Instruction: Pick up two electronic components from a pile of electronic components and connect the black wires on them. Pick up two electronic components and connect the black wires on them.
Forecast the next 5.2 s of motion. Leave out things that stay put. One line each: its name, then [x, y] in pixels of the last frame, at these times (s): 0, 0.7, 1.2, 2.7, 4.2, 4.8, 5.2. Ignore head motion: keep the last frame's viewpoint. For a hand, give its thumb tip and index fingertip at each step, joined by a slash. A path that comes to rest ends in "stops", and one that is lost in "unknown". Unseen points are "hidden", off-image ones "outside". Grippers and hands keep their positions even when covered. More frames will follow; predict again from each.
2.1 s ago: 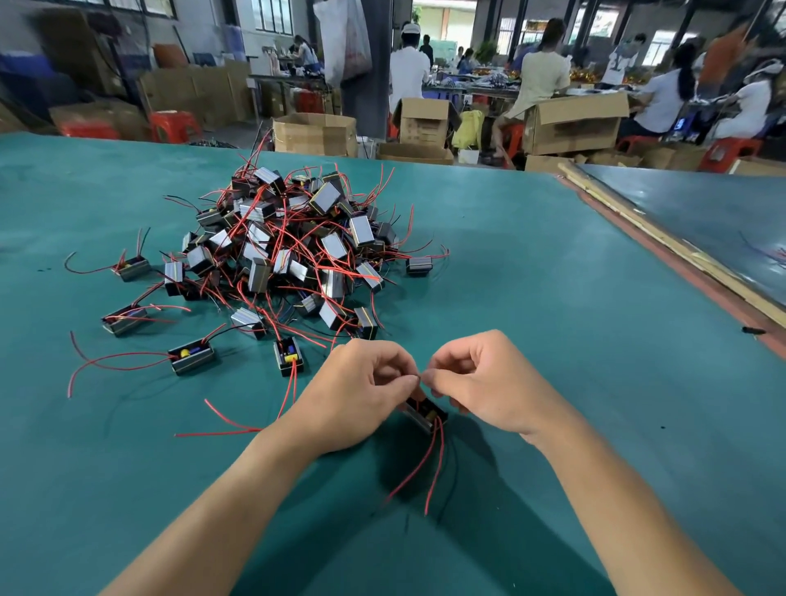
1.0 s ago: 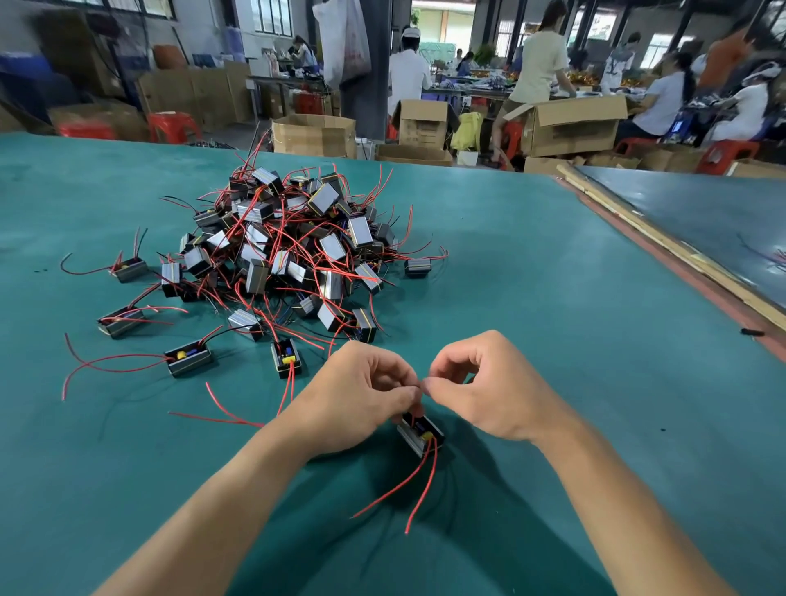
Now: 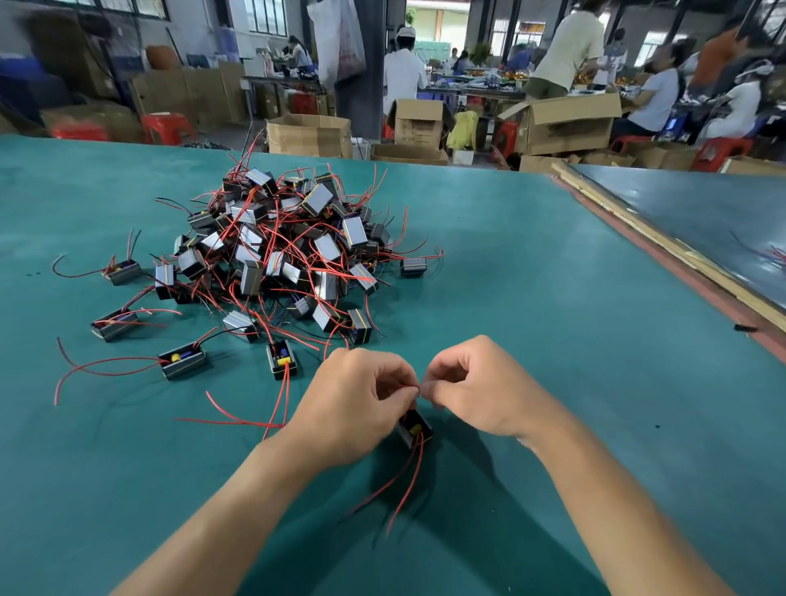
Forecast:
small black component with red and black wires: [414, 429] [413, 432] [417, 433] [417, 420] [625, 357] stops
small black component with red and black wires: hidden hidden hidden [343, 437] [568, 352] stops
small black component with red and black wires: [281, 359] [281, 359] [281, 359] [281, 359] hidden [387, 385] [389, 389]
small black component with red and black wires: [359, 324] [359, 324] [359, 324] [359, 324] [375, 336] [425, 361] [434, 379]
small black and silver component with wires: [239, 324] [239, 324] [239, 324] [239, 324] [246, 329] [285, 373] [309, 400]
left hand: [412, 390]/[417, 399] [407, 389]/[411, 397] [412, 393]/[420, 398] [421, 362]/[415, 367] [362, 366]/[375, 360] [356, 365]/[387, 328] [374, 387]/[382, 374]
right hand: [419, 386]/[428, 406] [416, 390]/[417, 395] [417, 382]/[428, 398] [393, 392]/[407, 405] [457, 343]/[458, 330] [445, 345]/[447, 361] [432, 355]/[460, 379]

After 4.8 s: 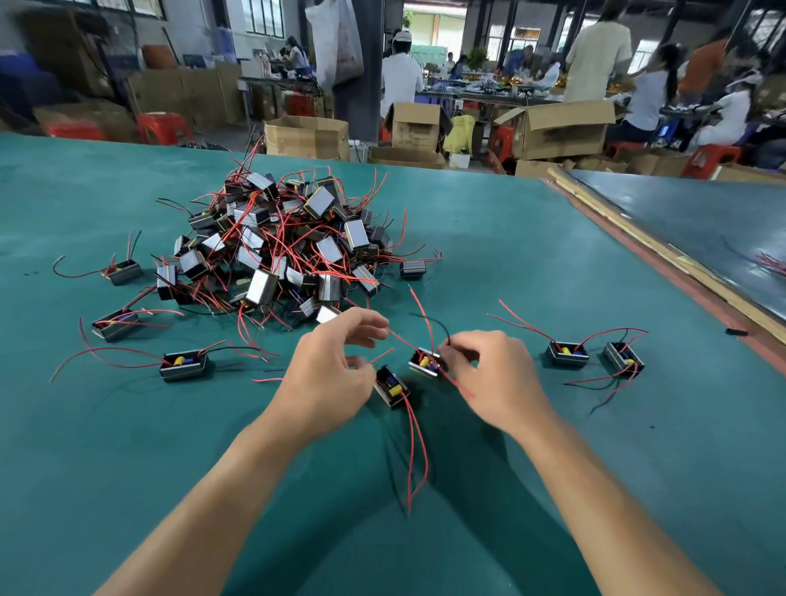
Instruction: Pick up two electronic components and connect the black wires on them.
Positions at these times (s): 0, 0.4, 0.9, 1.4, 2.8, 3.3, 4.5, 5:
small black component with red and black wires: [391, 386] [393, 390] [377, 382] [361, 386] [365, 419] [379, 437] hidden hidden
small black component with red and black wires: [426, 362] [435, 380] [430, 389] [442, 379] [454, 374] stops
small black and silver component with wires: [287, 373] [311, 401] [339, 433] hidden hidden hidden [319, 346] [279, 379]
left hand: [358, 367]/[390, 330] [376, 388]/[384, 375] [352, 380]/[360, 373] [320, 382]/[349, 356] [373, 333]/[388, 358] [404, 377]/[410, 392] [299, 298]/[332, 299] [369, 363]/[393, 376]
right hand: [446, 347]/[448, 363] [434, 357]/[461, 381] [431, 366]/[434, 385] [443, 345]/[449, 374] [470, 325]/[470, 340] [478, 315]/[474, 341] [486, 324]/[479, 315] [499, 304]/[497, 312]

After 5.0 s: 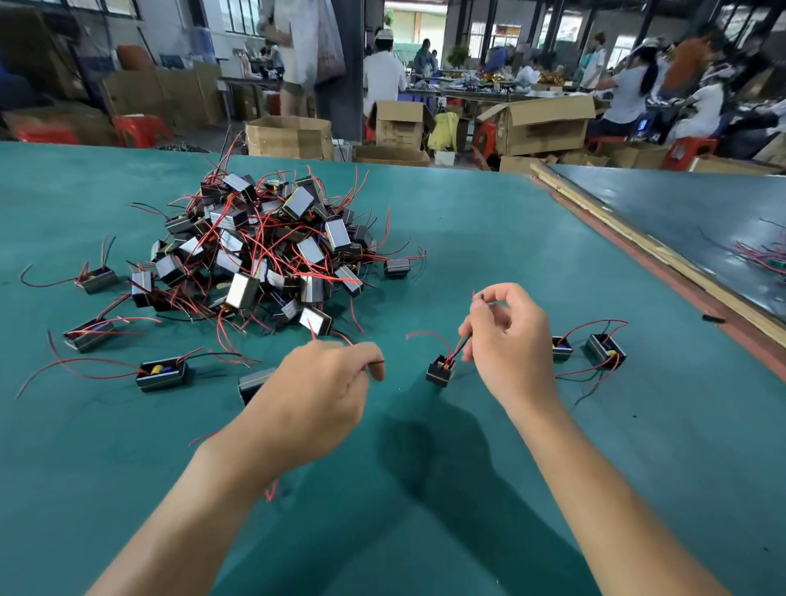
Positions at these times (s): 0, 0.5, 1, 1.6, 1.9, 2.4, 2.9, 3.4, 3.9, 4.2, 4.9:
small black component with red and black wires: hidden hidden [366, 422] [344, 419] [345, 418] [345, 423] [359, 429] [358, 406] [351, 422] stops
small black component with red and black wires: [440, 370] [454, 380] [455, 379] [452, 379] [444, 378] [441, 378] [439, 376] [438, 378] hidden hidden hidden
left hand: [351, 364]/[377, 376] [391, 411]/[416, 404] [366, 393]/[391, 378] [363, 363]/[371, 363] [349, 359]/[359, 354] [358, 382]/[363, 378] [405, 442]/[379, 375] [367, 419]/[370, 416] [382, 371]/[387, 377] [371, 371]/[368, 360] [378, 357]/[390, 361]
right hand: [480, 301]/[478, 308] [453, 319]/[451, 327] [451, 324]/[446, 329] [449, 320]/[446, 327] [450, 321]/[446, 327] [437, 325]/[431, 333] [427, 331]/[421, 339] [426, 331]/[410, 342] [403, 361]/[392, 369] [397, 365]/[393, 378] [399, 366]/[399, 368]

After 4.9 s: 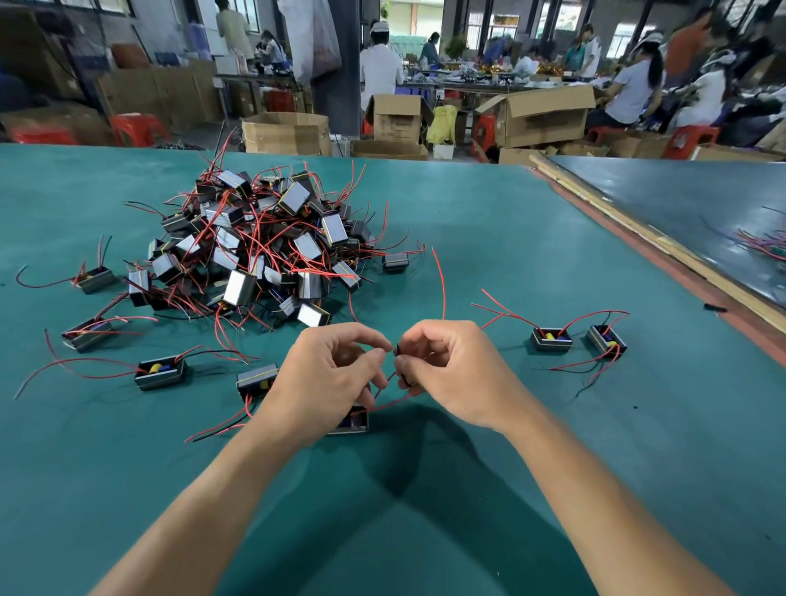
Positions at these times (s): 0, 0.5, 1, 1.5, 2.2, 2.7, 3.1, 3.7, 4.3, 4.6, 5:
left hand: [375, 352]/[388, 355] [390, 359]/[391, 369] [391, 356]/[392, 368] [389, 356]/[392, 364] [377, 355]/[400, 351] [383, 364]/[395, 374] [386, 361]/[400, 369] [385, 356]/[392, 367] [385, 361]/[388, 379] [393, 367]/[394, 382] [394, 373]/[399, 383]
right hand: [397, 360]/[397, 362] [387, 369]/[399, 365] [399, 348]/[393, 357] [399, 349]/[399, 359] [400, 353]/[383, 346] [392, 362]/[395, 367] [396, 358]/[402, 370] [405, 353]/[408, 364] [394, 363]/[394, 369] [392, 361]/[395, 368] [395, 362]/[407, 382]

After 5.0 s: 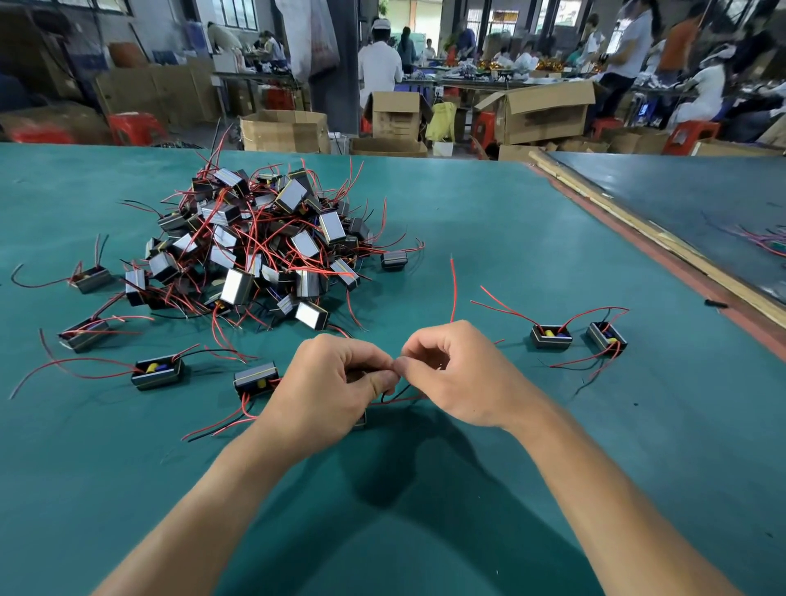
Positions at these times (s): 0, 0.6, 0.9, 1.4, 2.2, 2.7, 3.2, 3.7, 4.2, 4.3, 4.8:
left hand: [393, 372]/[398, 383] [386, 366]/[391, 380] [389, 369]/[391, 385] [385, 364]/[391, 377] [389, 368]/[392, 381] [385, 365]/[389, 380] [386, 365]/[392, 381] [393, 366]/[397, 382] [380, 356]/[385, 374] [380, 356]/[383, 374] [397, 371]/[403, 379]
right hand: [394, 362]/[405, 382] [396, 368]/[386, 366] [398, 368]/[403, 385] [400, 372]/[399, 374] [398, 362]/[402, 381] [397, 365]/[403, 374] [399, 367]/[403, 377] [397, 359]/[408, 372] [395, 362]/[390, 358] [394, 361]/[389, 356] [401, 374]/[413, 385]

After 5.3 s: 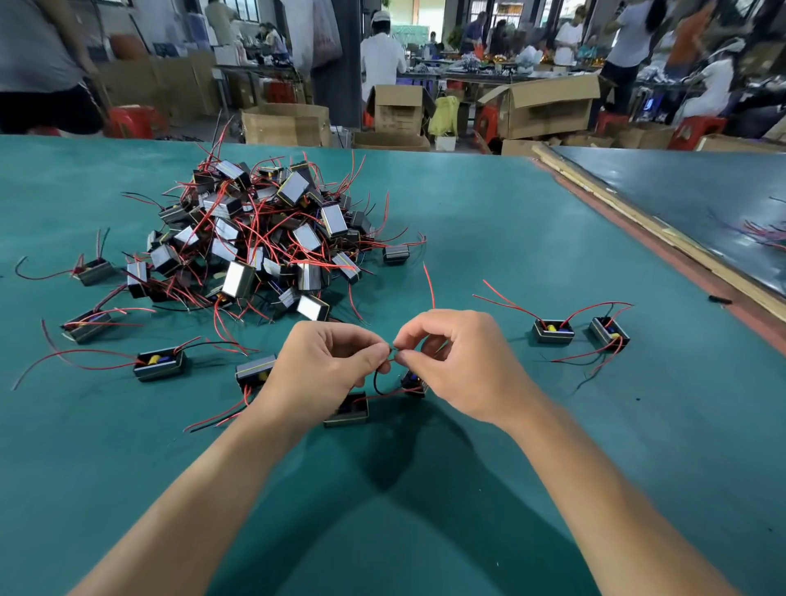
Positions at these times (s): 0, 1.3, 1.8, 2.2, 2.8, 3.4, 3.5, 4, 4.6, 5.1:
small black component with red and black wires: [348, 409] [348, 409] [352, 409] [355, 402] [360, 392] [365, 398] [365, 399] hidden hidden hidden
small black component with red and black wires: [414, 383] [423, 384] [415, 388] [420, 386] [411, 398] stops
left hand: [383, 347]/[391, 361] [382, 330]/[386, 355] [376, 329]/[374, 351] [412, 400]/[407, 388] [371, 334]/[377, 328] [385, 347]/[393, 353] [390, 350]/[395, 356] [388, 359]/[390, 348] [383, 355]/[386, 353] [385, 365]/[387, 361]
right hand: [398, 354]/[399, 357] [471, 299]/[473, 284] [456, 292]/[441, 308] [462, 288]/[449, 296] [416, 329]/[407, 321] [392, 338]/[391, 341] [394, 341]/[397, 349] [393, 350]/[400, 364] [409, 353]/[411, 351] [397, 338]/[406, 355]

